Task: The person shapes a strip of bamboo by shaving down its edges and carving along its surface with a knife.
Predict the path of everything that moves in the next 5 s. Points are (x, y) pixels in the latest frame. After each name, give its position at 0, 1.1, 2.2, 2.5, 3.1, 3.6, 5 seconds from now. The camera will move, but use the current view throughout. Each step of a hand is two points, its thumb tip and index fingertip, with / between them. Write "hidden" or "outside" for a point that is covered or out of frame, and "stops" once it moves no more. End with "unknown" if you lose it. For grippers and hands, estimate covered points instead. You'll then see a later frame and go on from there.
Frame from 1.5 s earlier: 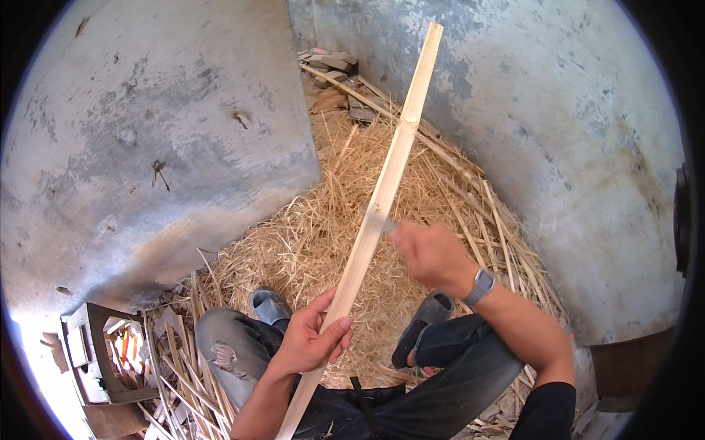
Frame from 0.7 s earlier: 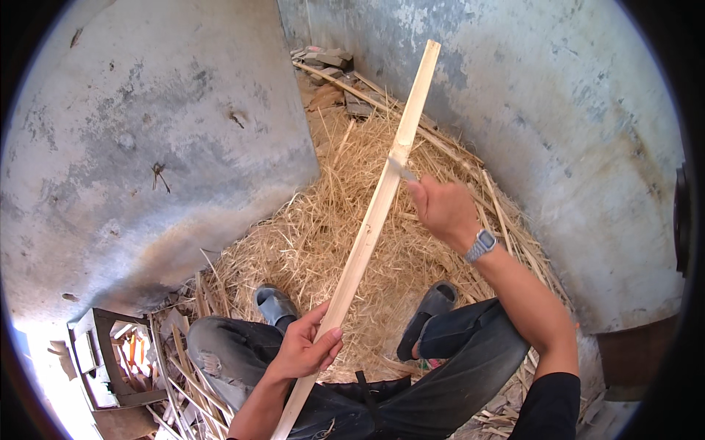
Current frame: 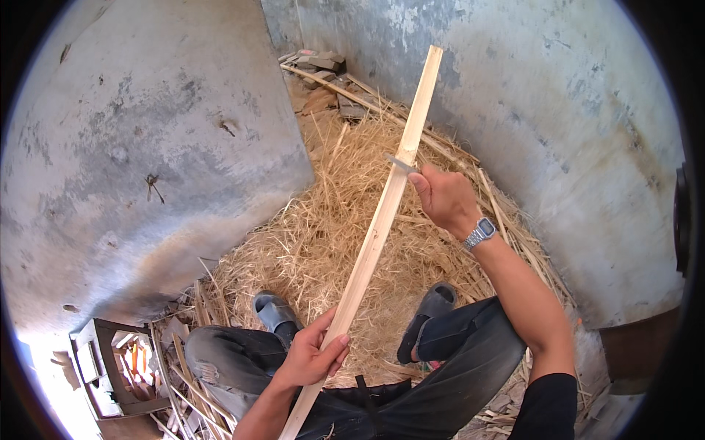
long pale bamboo strip: (369, 247) (397, 251) (381, 254) (377, 258) (359, 256) (378, 264) (359, 261)
knife with pink handle: (411, 170) (447, 165) (423, 172) (418, 184) (381, 245) (402, 187) (380, 259)
left hand: (347, 340)/(348, 307) (358, 348)/(354, 312) (343, 327)/(346, 351) (340, 328)/(344, 353) (326, 318)/(337, 344) (341, 324)/(347, 351) (357, 335)/(345, 302)
right hand: (412, 175)/(429, 190) (434, 183)/(443, 193) (428, 176)/(428, 188) (422, 187)/(432, 199) (384, 249)/(398, 257) (402, 200)/(410, 212) (371, 277)/(385, 276)

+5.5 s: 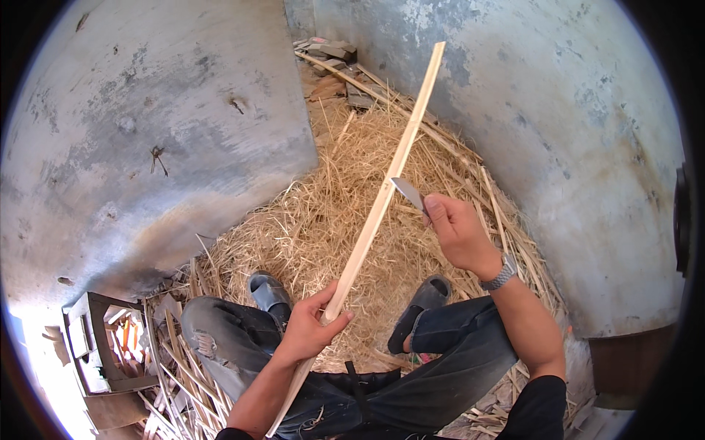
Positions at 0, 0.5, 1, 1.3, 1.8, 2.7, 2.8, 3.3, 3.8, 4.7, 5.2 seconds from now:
long pale bamboo strip: (365, 240) (359, 229) (367, 227) (358, 232) (358, 229) (348, 223) (346, 226) (340, 229) (362, 233) (337, 211) (362, 226)
knife with pink handle: (421, 203) (371, 235) (396, 184) (350, 257) (376, 190) (349, 235) (353, 229) (360, 263) (363, 301) (491, 187) (461, 176)
left hand: (351, 317)/(342, 282) (347, 319)/(338, 287) (350, 322)/(340, 284) (346, 317)/(337, 284) (343, 321)/(341, 281) (351, 317)/(343, 268) (348, 316)/(342, 267) (359, 310)/(337, 258) (360, 316)/(333, 262) (321, 296)/(321, 269) (335, 303)/(342, 281)
right hand: (430, 198)/(430, 212) (378, 246)/(384, 250) (397, 194)/(408, 206) (362, 254)/(370, 258) (374, 211)/(386, 221) (355, 252)/(356, 258) (361, 232)/(363, 242) (347, 283)/(363, 280) (361, 322)/(382, 311) (472, 187)/(473, 165) (462, 185)/(464, 200)

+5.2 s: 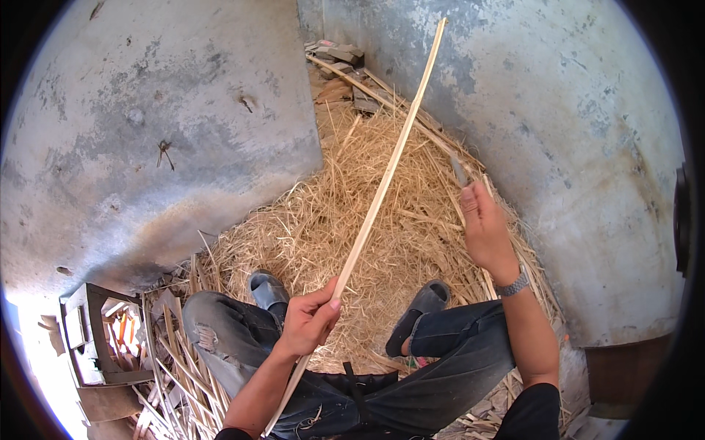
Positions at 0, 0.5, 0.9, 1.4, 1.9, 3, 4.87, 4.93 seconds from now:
long pale bamboo strip: (366, 228) (364, 239) (377, 250) (381, 251) (407, 261) (361, 200) (376, 215) (375, 213)
knife with pink handle: (464, 181) (362, 290) (420, 193) (428, 191) hidden (402, 213) (391, 228) (394, 228)
left hand: (337, 302)/(345, 281) (333, 297)/(347, 275) (338, 315)/(352, 295) (340, 314)/(355, 301) (352, 327)/(370, 314) (350, 190)/(363, 175) (361, 223)/(385, 221) (361, 222)/(383, 220)
right hand: (465, 190)/(467, 205) (363, 297)/(379, 293) (415, 205)/(424, 225) (429, 196)/(435, 215) (499, 168)/(494, 189) (362, 242)/(380, 234) (385, 249)/(376, 262) (385, 244)/(379, 252)

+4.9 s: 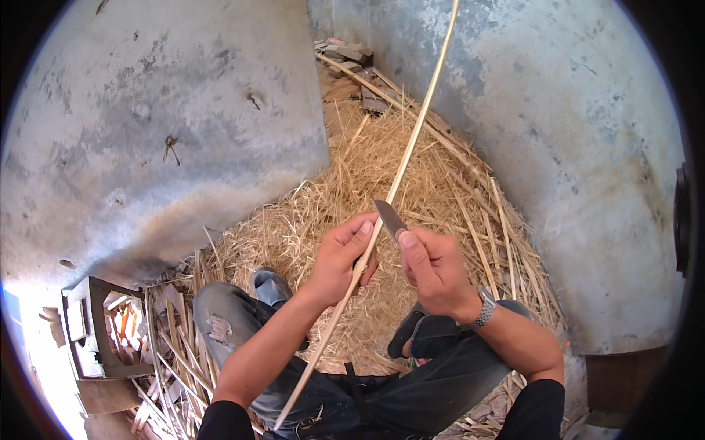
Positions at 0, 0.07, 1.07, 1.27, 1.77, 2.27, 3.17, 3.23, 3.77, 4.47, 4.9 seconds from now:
long pale bamboo strip: (383, 216) (382, 214) (422, 215) (406, 192) (433, 227) (383, 247) (345, 263) (344, 265) (334, 265) (363, 281) (337, 259)
knife with pink handle: (399, 230) (402, 230) (486, 184) (498, 201) (491, 177) (420, 223) (359, 275) (357, 276) (360, 243) (487, 156) (371, 250)
left hand: (368, 224)/(392, 222) (368, 223)/(390, 221) (369, 289)/(378, 263) (347, 296)/(354, 264) (307, 357)/(315, 332) (347, 337)/(346, 300) (342, 281)/(347, 297) (341, 283)/(345, 300) (337, 271)/(346, 285) (355, 313)/(371, 317) (338, 284)/(344, 265)
right hand: (393, 251)/(382, 263) (393, 246)/(386, 254) (467, 168)/(460, 171) (504, 152)/(484, 151) (484, 162)/(456, 162) (396, 220)/(401, 248) (358, 282)/(376, 276) (357, 282)/(376, 274) (357, 253)/(378, 245) (486, 163)/(490, 174) (370, 256)/(388, 254)

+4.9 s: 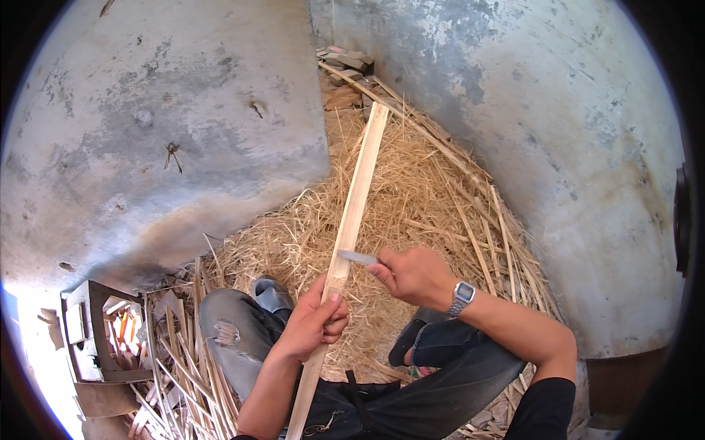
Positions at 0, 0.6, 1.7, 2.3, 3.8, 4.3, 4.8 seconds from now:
long pale bamboo strip: (338, 269) (322, 277) (343, 285) (330, 291) (359, 367) stops
knife with pink handle: (372, 261) (360, 274) (354, 292) (354, 259) (409, 335) (389, 338) (447, 252)
left hand: (339, 294)/(345, 275) (327, 293)/(331, 275) (335, 338)/(347, 322) (331, 352)/(337, 327) (349, 394)/(361, 402) (350, 391)/(358, 402) (345, 397)/(349, 408)
right hand: (371, 267)/(389, 264) (353, 283)/(378, 275) (354, 290)/(375, 286) (351, 264)/(375, 257) (416, 355)/(416, 340) (386, 348)/(408, 346) (454, 265)/(458, 268)

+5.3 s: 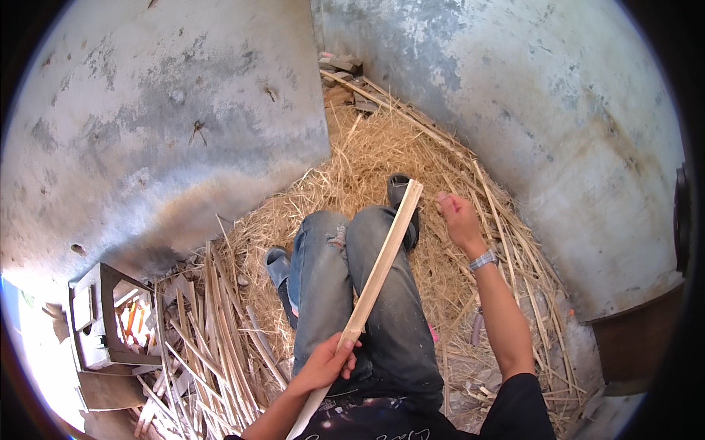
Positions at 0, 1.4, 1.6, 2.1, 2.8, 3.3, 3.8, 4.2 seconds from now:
knife with pink handle: (439, 202) (393, 253) (390, 250) (424, 208) (391, 244) (414, 225) (387, 258) (391, 226)
left hand: (351, 341)/(357, 346) (368, 302)/(370, 309) (367, 305)/(367, 312) (367, 305)/(374, 304) (364, 298)/(371, 306) (354, 300)/(363, 313) (354, 296)/(355, 309) (353, 294)/(351, 307)
right hand: (441, 194)/(447, 214) (391, 259)/(410, 264) (400, 241)/(414, 245) (425, 211)/(434, 227) (391, 243)/(414, 249) (418, 230)/(432, 247) (382, 260)/(407, 265) (384, 230)/(407, 235)

